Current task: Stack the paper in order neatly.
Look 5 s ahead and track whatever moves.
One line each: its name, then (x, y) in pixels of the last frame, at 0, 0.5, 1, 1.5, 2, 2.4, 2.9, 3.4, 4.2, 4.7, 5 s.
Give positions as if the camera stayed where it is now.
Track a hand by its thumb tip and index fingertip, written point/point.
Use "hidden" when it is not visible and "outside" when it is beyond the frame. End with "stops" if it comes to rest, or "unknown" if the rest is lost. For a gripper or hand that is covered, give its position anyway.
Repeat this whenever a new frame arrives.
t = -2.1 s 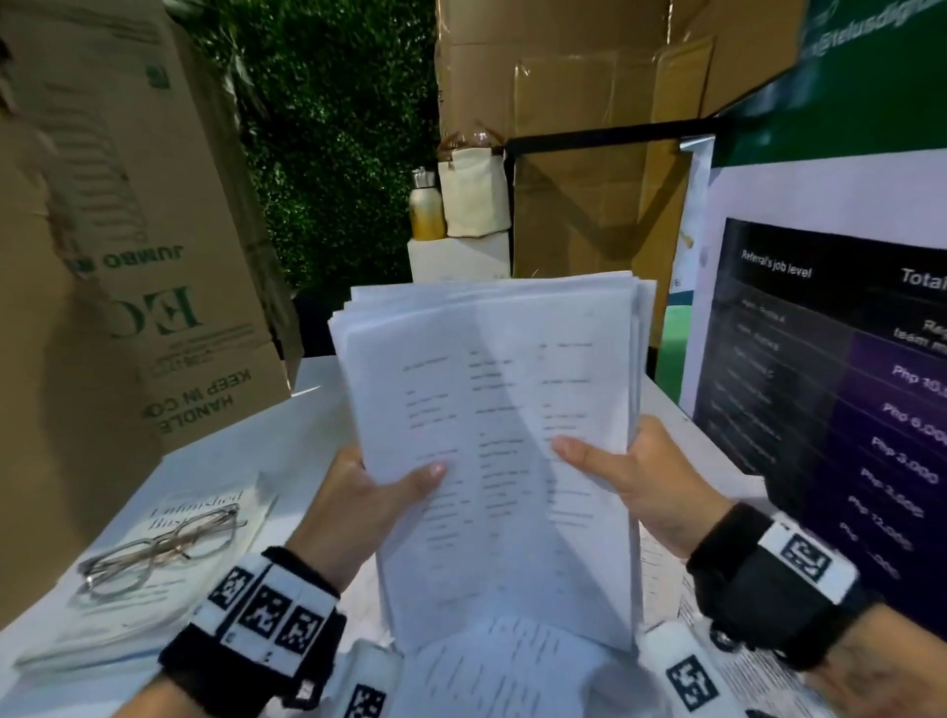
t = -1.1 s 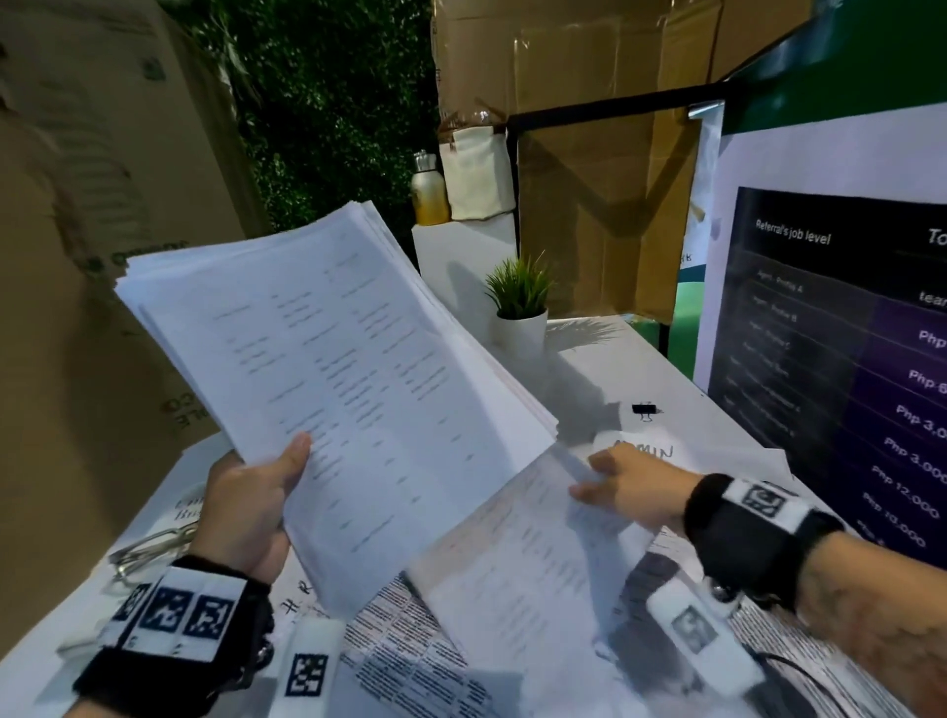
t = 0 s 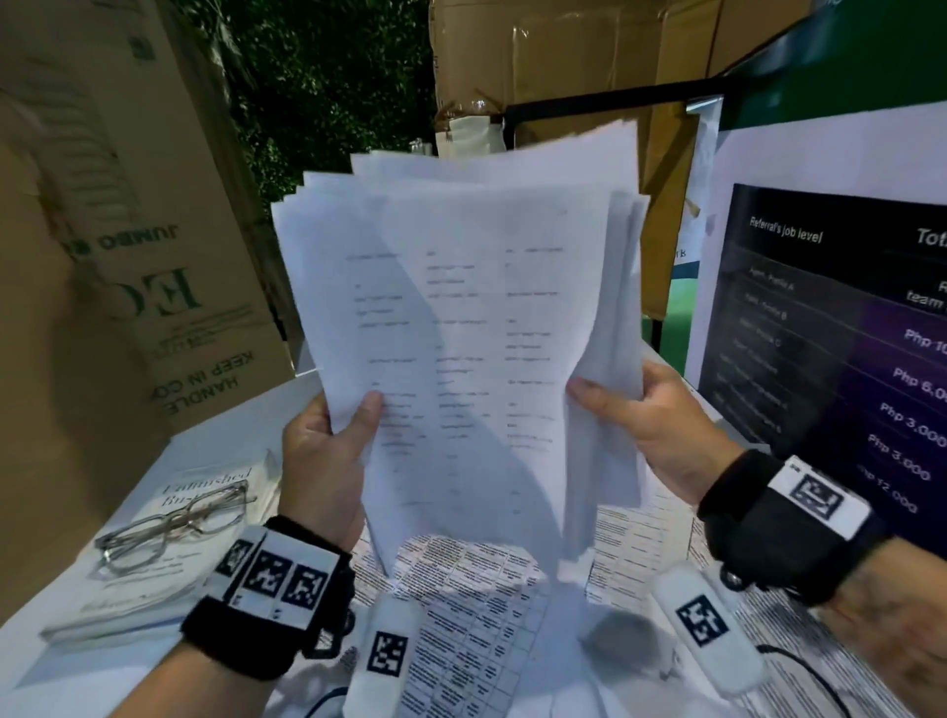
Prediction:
stack of printed papers: (462, 363) (459, 394) (462, 425) (360, 425) (310, 428) (392, 438) (396, 452) (391, 510) (405, 545) (365, 351) (408, 447)
sheet with printed table: (466, 629) (466, 629) (466, 629) (466, 629) (472, 562) (528, 387) hidden hidden hidden hidden hidden
left hand: (379, 396)/(383, 378) (380, 428)/(381, 408) (400, 439)/(392, 395) (303, 434)/(310, 426) (238, 443)/(246, 424) (303, 434)/(341, 427) (311, 450)/(344, 435) (317, 504)/(337, 485) (350, 552)/(351, 538) (296, 406)/(276, 356) (340, 488)/(337, 434)
right hand: (590, 391)/(565, 358) (546, 381)/(545, 349) (525, 434)/(516, 397) (522, 555)/(521, 478) (535, 512)/(555, 517) (552, 455)/(537, 455) (549, 537)/(522, 539) (539, 500)/(556, 478) (485, 520)/(509, 506) (486, 363)/(483, 323) (470, 448)/(474, 406)

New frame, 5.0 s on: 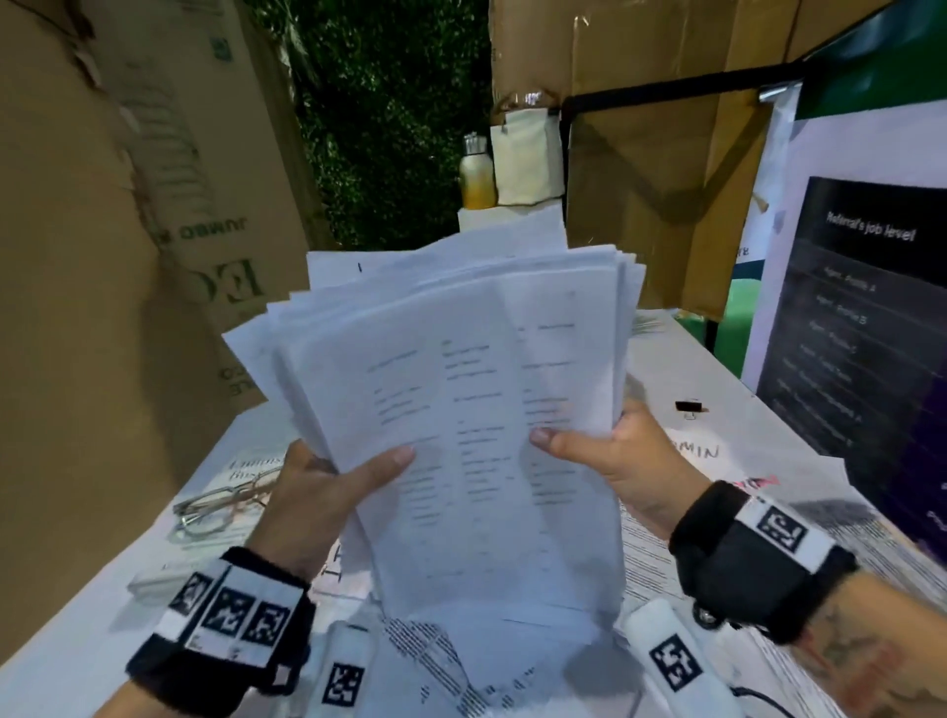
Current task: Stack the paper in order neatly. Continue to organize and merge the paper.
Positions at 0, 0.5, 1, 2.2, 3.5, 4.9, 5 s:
stack of printed papers: (471, 437) (483, 440) (485, 431) (435, 441) (489, 428) hidden hidden
sheet marked ADMIN: (651, 555) (651, 555) (651, 555) (638, 532) hidden hidden hidden
sheets marked TASK LIST in red: (843, 533) (843, 533) (843, 533) (843, 533) (843, 533) (766, 544) (764, 547)
left hand: (411, 471)/(401, 420) (378, 370)/(365, 320) (373, 304)/(375, 285) (381, 484)/(385, 464) (441, 471)/(430, 438) unknown
right hand: (530, 442)/(534, 400) (527, 396)/(522, 340) (558, 356)/(550, 314) (624, 514)/(643, 472) (562, 439)/(552, 420) (819, 490)/(823, 469) (806, 486)/(829, 437)

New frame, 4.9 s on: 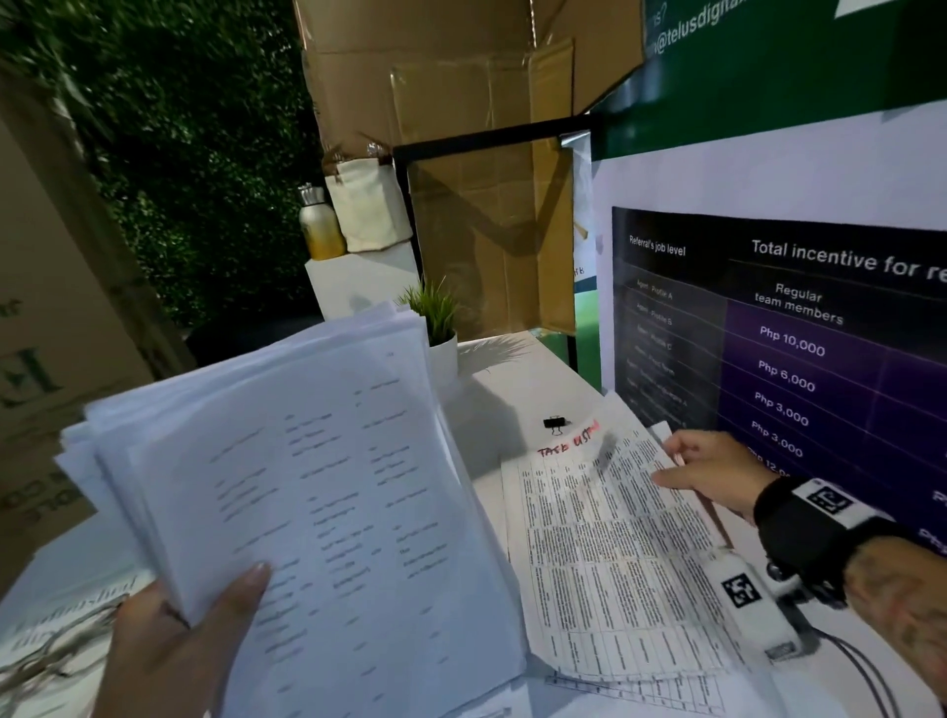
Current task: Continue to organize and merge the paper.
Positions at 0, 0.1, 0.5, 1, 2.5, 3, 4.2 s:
stack of printed papers: hidden hidden (325, 527) (399, 503) (355, 519) (361, 499) (164, 665)
sheets marked TASK LIST in red: (621, 548) (621, 550) (594, 399) (436, 266) (210, 329) hidden hidden
right hand: (656, 482)/(656, 462) (645, 482)/(656, 432) (628, 369)/(626, 356) (510, 344)/(472, 345) (186, 418)/(209, 276) (356, 282)/(395, 148) (371, 610)/(364, 509)

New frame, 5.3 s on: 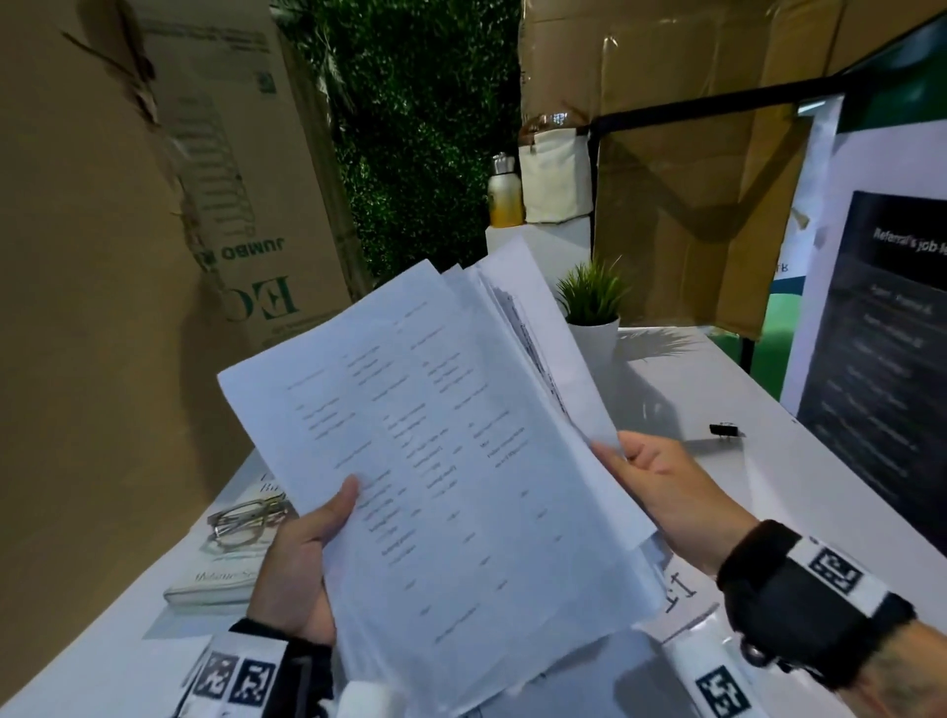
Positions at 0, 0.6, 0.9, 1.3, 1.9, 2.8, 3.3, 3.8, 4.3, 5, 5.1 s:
stack of printed papers: (436, 481) (440, 479) (436, 533) (498, 476) (486, 471) (470, 451) (425, 470) (349, 499) (375, 490) (413, 494) (407, 487)
table sheet marked I.T: (540, 348) (558, 332) (462, 362) (484, 250) (476, 253) (463, 231) (406, 255) (286, 325) (283, 324) (334, 314) (337, 305)
sheet marked H.R.: hidden hidden hidden hidden hidden hidden hidden (559, 589) (537, 412) (526, 392) (524, 394)
left hand: (365, 495)/(402, 461) (357, 496)/(367, 455) (333, 493)/(347, 477) (417, 437)/(419, 409) (390, 431)/(366, 363) (391, 433)/(387, 416) (367, 476)/(361, 461) (294, 504)/(297, 460) (292, 487)/(318, 455) (332, 482)/(358, 475) (323, 487)/(352, 459)
right hand: (588, 446)/(566, 464) (549, 512)/(531, 469) (547, 483)/(532, 434) (582, 467)/(544, 425) (591, 444)/(555, 385) (548, 418)/(536, 383) (520, 409)/(506, 428) (550, 559)/(573, 491) (584, 440)/(578, 447) (568, 443)/(537, 462) (581, 416)/(560, 455)

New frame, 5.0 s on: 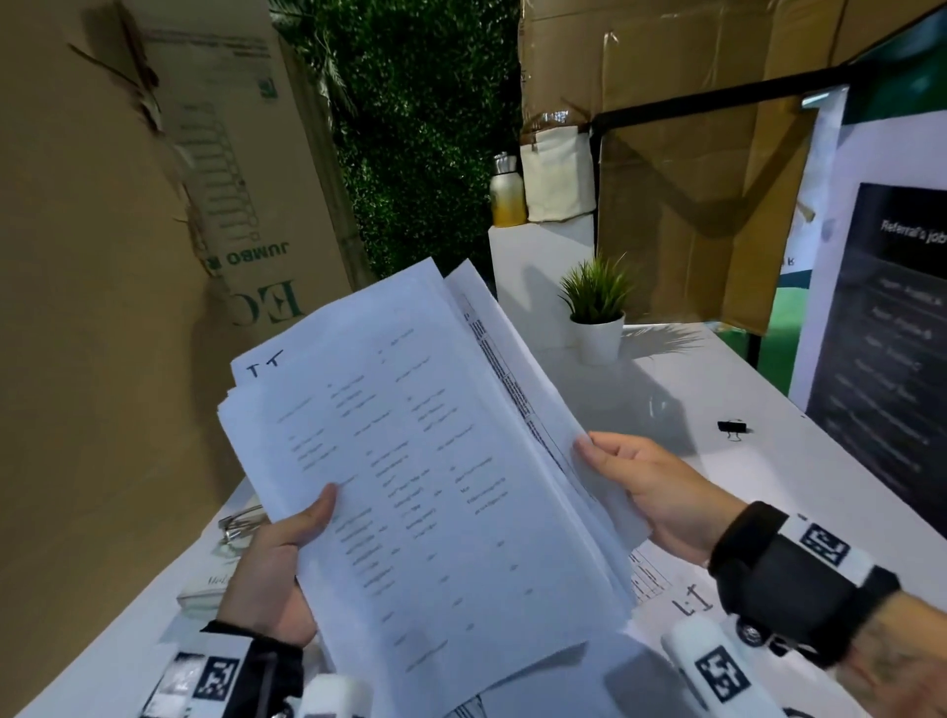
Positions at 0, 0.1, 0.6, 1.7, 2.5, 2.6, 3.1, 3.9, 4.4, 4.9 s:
stack of printed papers: (422, 496) (416, 489) (395, 491) (429, 490) (486, 492) (491, 498) (552, 413) (546, 452) (381, 404) (331, 438)
table sheet marked I.T: (340, 318) (343, 309) (341, 312) (361, 310) hidden hidden hidden hidden hidden hidden
table sheet marked I.T: (658, 592) (658, 592) (592, 563) (635, 539) (569, 350) (567, 358) hidden hidden hidden hidden
sheet with sparse text columns: hidden hidden hidden hidden hidden hidden (555, 678) (555, 678) (555, 678) (505, 678)
left hand: (341, 485)/(367, 478) (332, 490)/(361, 462) (332, 503)/(331, 453) (355, 495)/(357, 445) (399, 479)/(414, 457) (404, 475)/(412, 446) (480, 424)/(425, 373) (482, 445)/(464, 408) (322, 438)/(317, 415) (272, 478)/(271, 455)
right hand: (576, 443)/(545, 463) (589, 416)/(568, 455) (577, 557)/(621, 514) (599, 480)/(613, 491) (620, 412)/(600, 430) (628, 395)/(579, 423) (656, 396)/(639, 377) (605, 434)/(597, 405) (564, 528)/(595, 476) (538, 602)/(552, 532)

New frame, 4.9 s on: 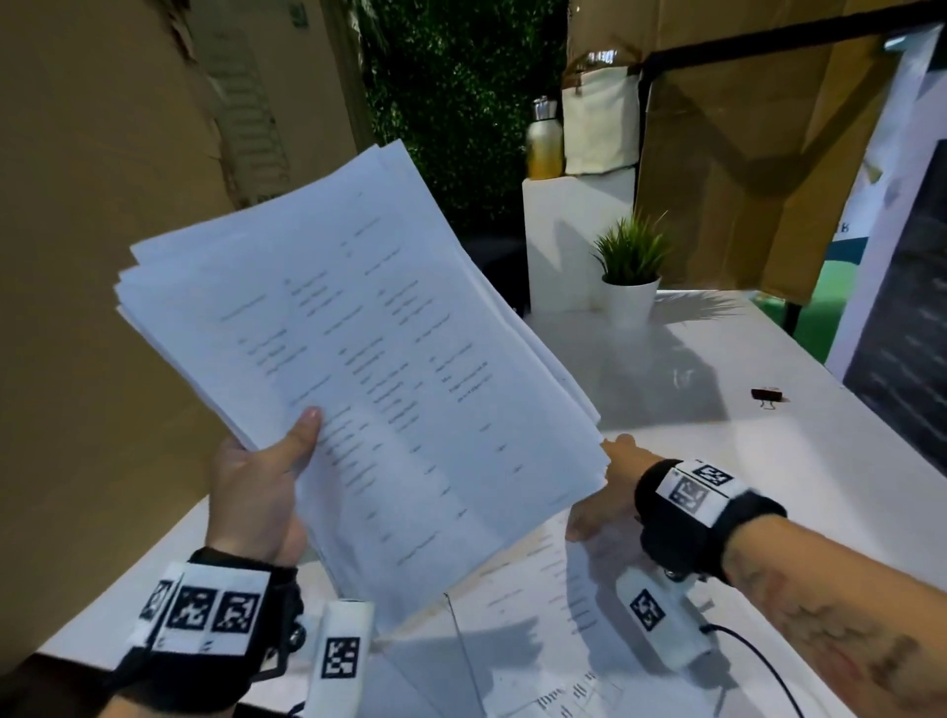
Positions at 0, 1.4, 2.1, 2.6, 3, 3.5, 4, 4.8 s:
stack of printed papers: (370, 378) (480, 409) (392, 392) (426, 418) (510, 424) (547, 421) (610, 379) (629, 317)
sheet with dense printed text: (484, 638) (484, 638) (552, 626) (629, 432) (656, 311) hidden hidden hidden
left hand: (313, 412)/(312, 390) (404, 429)/(398, 385) (352, 435)/(341, 412) (351, 431)/(349, 396) (435, 425)/(436, 399) (468, 428)/(426, 380) (496, 352)/(472, 314) (550, 259)/(545, 223)
right hand: (563, 547)/(576, 486) (577, 367)/(558, 335) (580, 605)/(573, 489) (623, 431)/(623, 433) (661, 374)/(618, 388) (654, 465)/(615, 411) (710, 410)/(690, 374) (720, 277)/(704, 240)

